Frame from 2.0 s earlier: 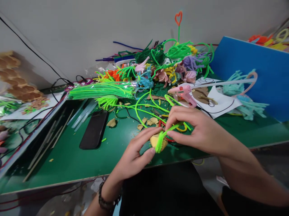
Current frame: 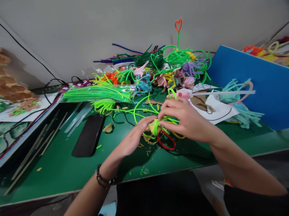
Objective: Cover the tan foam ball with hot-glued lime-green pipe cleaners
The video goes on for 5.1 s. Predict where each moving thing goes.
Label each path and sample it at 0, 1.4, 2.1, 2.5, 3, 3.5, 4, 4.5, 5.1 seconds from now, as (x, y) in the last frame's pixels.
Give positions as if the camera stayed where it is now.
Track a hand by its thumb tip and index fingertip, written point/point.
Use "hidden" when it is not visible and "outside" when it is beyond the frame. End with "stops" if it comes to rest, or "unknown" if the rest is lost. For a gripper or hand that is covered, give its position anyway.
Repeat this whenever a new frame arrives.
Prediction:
tan foam ball: (154, 127) (155, 130) (155, 135) (157, 137) (159, 139) (145, 123) (141, 121) (136, 120) (147, 123)
lime-green pipe cleaner: (157, 122) (154, 117) (155, 119) (154, 121) (153, 122) (146, 92) (146, 93) (150, 90) (154, 94)
pink hot glue gun: (182, 95) (182, 95) (182, 95) (182, 95) (182, 95) (182, 95) (184, 99) (200, 85) (209, 80)
left hand: (146, 122)/(157, 119) (153, 133)/(147, 126) (156, 137)/(153, 130) (157, 140)/(155, 133) (158, 142)/(156, 135) (148, 121)/(141, 120) (143, 120)/(133, 118) (132, 119)/(127, 117) (145, 127)/(141, 120)
right hand: (160, 121)/(159, 123) (157, 114)/(158, 117) (157, 113)/(157, 116) (154, 115)/(155, 117) (149, 117)/(152, 120) (201, 114)/(200, 120) (183, 106)/(185, 103) (199, 88)/(201, 90) (204, 87)/(202, 90)

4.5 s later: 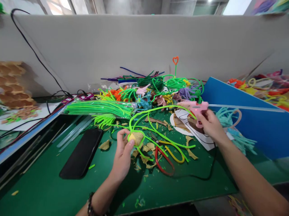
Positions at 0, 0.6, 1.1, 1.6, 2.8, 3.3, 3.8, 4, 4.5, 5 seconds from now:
tan foam ball: (136, 139) (146, 144) (147, 147) (144, 143) hidden hidden hidden hidden hidden (145, 145)
lime-green pipe cleaner: (151, 110) (154, 115) (156, 117) (154, 115) (153, 122) stops
pink hot glue gun: (196, 109) (202, 107) (186, 125) (187, 123) (186, 128) (186, 128) (186, 128) (186, 128) (194, 125) (198, 124)
left hand: (132, 138)/(127, 135) (145, 147)/(141, 140) (146, 150)/(143, 142) (145, 145)/(140, 137) (163, 139)/(161, 138) (163, 137)/(161, 143) (162, 138)/(160, 141) (162, 138)/(159, 145) (156, 141)/(152, 150) (127, 133)/(125, 139)
right hand: (195, 112)/(196, 114) (199, 113)/(197, 115) (178, 136)/(189, 141) (180, 133)/(190, 138) (174, 137)/(184, 143) (174, 137)/(181, 139) (174, 137)/(183, 141) (175, 136)/(183, 140) (179, 133)/(187, 139) (184, 132)/(192, 139)

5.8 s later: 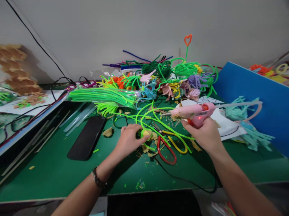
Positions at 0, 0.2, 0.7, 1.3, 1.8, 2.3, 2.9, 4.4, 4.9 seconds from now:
lime-green pipe cleaner: (155, 110) (156, 104) (160, 102) (160, 102) (160, 103) (159, 102) (157, 102) (152, 95) (148, 93)
pink hot glue gun: (195, 112) (187, 116) (181, 120) (180, 121) (181, 120) (181, 119) (183, 118) stops
left hand: (147, 135)/(144, 133) (148, 133)/(144, 131) (152, 136)/(149, 127) (151, 137)/(149, 127) (151, 136)/(149, 127) (150, 135)/(148, 127) (149, 134)/(146, 127) (150, 135)/(143, 126) (149, 134)/(143, 126)
right hand: (182, 122)/(193, 127) (178, 125)/(185, 127) (174, 129)/(181, 132) (175, 130)/(183, 134) (179, 131)/(185, 133) (181, 131)/(186, 133) (182, 130)/(185, 131) (183, 130)/(186, 130) (180, 130)/(188, 133)

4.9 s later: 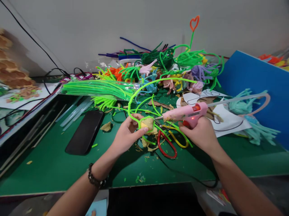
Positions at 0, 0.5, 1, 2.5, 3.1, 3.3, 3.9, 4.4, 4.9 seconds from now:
tan foam ball: (147, 124) (146, 123) (147, 124) (143, 121) (143, 120) (142, 120) (141, 120) (143, 123) (146, 126)
lime-green pipe cleaner: (148, 83) (138, 80) (143, 85) (127, 87) (125, 87) (124, 88) (123, 88) (121, 84) (124, 87)
pink hot glue gun: (188, 113) (187, 113) (187, 113) (182, 116) (181, 117) (182, 116) (194, 109) (190, 108) (190, 109)
left hand: (149, 129)/(142, 120) (150, 128)/(142, 120) (150, 129)/(142, 120) (147, 123)/(139, 119) (148, 124)/(141, 121) (147, 122)/(141, 120) (145, 121)/(139, 118) (147, 128)/(138, 112) (147, 129)/(141, 111)
right hand: (182, 124)/(191, 128) (184, 125)/(190, 128) (184, 125)/(190, 128) (183, 128)/(187, 130) (181, 128)/(185, 132) (181, 128)/(187, 132) (185, 118)/(196, 122) (190, 114)/(191, 116) (195, 123)/(200, 114)

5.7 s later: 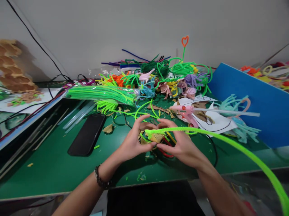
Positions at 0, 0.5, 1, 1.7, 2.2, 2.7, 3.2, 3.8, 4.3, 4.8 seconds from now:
tan foam ball: (156, 136) (154, 133) (155, 135) (159, 131) (158, 133) (157, 144) (152, 143) (151, 147) (152, 149) (156, 148)
lime-green pipe cleaner: (208, 133) (177, 115) (167, 129) (173, 124) (173, 127) (171, 142) (169, 142) (166, 148) (167, 150) (167, 148)
left hand: (157, 143)/(151, 116) (155, 139)/(151, 119) (157, 143)/(157, 122) (112, 141)/(113, 158) (122, 135)/(134, 124) (154, 139)/(167, 135) (154, 143)/(157, 136) (154, 146)/(155, 142) (155, 149)/(156, 145) (160, 155)/(159, 146)
right hand: (157, 143)/(156, 121) (179, 138)/(184, 145) (161, 132)/(162, 134) (170, 126)/(172, 128) (171, 128)/(172, 131) (175, 143)/(173, 148) (172, 142)/(171, 144) (168, 149)/(168, 148) (169, 152)/(170, 151) (165, 146)/(169, 147)

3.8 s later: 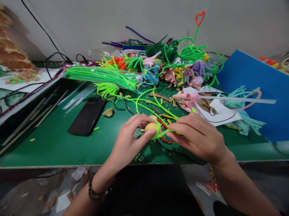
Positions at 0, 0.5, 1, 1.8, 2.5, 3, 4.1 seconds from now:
tan foam ball: (152, 130) (153, 131) (157, 131) (161, 139) (158, 134) (157, 133) (153, 124)
lime-green pipe cleaner: (167, 131) (168, 133) (168, 131) (174, 136) (166, 127) (164, 126) (161, 119)
left hand: (154, 129)/(156, 125) (156, 131)/(157, 127) (160, 137)/(160, 129) (164, 149)/(164, 137) (159, 138)/(160, 135) (160, 138)/(160, 132) (149, 118)/(152, 120)
right hand: (169, 132)/(169, 131) (170, 134)/(171, 133) (167, 129)/(170, 130) (175, 136)/(175, 136) (166, 124)/(167, 125) (162, 124)/(164, 126) (165, 120)/(163, 123)

